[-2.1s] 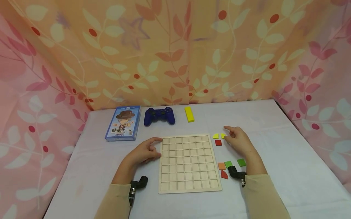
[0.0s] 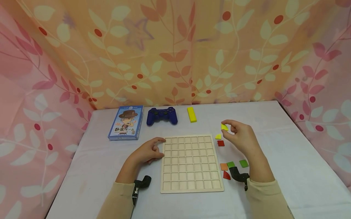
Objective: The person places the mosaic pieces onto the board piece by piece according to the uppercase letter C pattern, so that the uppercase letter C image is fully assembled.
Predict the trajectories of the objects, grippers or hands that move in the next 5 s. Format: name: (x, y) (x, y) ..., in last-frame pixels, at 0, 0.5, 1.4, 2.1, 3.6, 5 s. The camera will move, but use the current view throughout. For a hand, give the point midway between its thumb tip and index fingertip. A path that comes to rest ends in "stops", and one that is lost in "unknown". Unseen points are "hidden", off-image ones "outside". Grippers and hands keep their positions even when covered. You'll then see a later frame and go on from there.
yellow quarter-circle tile: (224, 127) (212, 131) (195, 142) (196, 145) stops
right hand: (222, 129) (209, 133) (193, 143) (193, 146) (195, 142) (228, 125)

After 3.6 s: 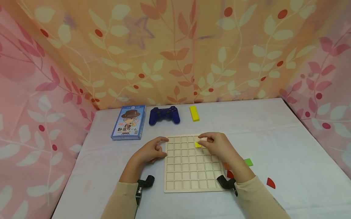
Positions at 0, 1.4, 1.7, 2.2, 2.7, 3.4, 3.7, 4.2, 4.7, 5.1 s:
red square tile: (224, 142) (224, 142) (224, 142) (224, 142) (223, 142) (223, 139) (222, 133) (208, 131) (197, 131) (191, 136)
right hand: (198, 141) (231, 124) (232, 127) (228, 137) (226, 143) (226, 140) (224, 135) (210, 133) (199, 133) (192, 137)

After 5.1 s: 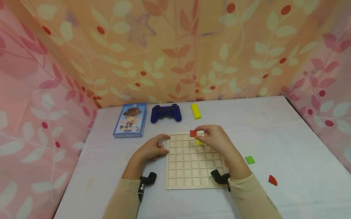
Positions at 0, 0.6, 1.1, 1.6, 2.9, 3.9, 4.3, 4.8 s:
red square tile: (193, 134) (191, 141) (193, 143) stops
right hand: (194, 135) (192, 141) (193, 143) (193, 143) (200, 134) (221, 125) (225, 126) (225, 131)

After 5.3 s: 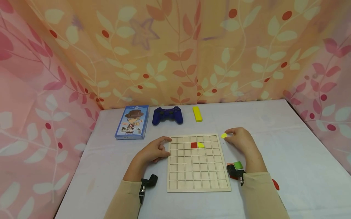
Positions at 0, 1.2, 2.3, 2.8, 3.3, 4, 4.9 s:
yellow quarter-circle tile: (224, 136) (223, 126) (199, 131) (188, 137) (187, 141) (187, 146) (187, 146)
right hand: (225, 136) (225, 127) (199, 132) (188, 138) (186, 142) (187, 146) (189, 140)

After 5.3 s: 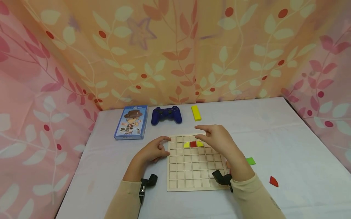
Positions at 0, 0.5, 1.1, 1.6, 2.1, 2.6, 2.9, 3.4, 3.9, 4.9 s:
green square tile: (251, 161) (251, 161) (251, 161) (251, 161) (250, 161) (246, 151) (243, 144) (240, 134) (232, 129) (195, 139)
right hand: (194, 133) (206, 130) (226, 134) (246, 147) (252, 162) (249, 153) (246, 147) (244, 137) (236, 131) (198, 141)

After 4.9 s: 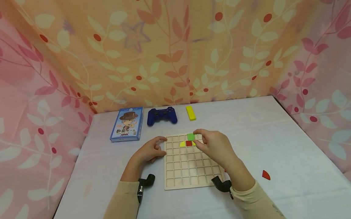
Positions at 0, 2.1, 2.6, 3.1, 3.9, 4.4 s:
green square tile: (191, 137) (183, 150) stops
right hand: (194, 139) (184, 151) (184, 151) (184, 149) (193, 137) (204, 131)

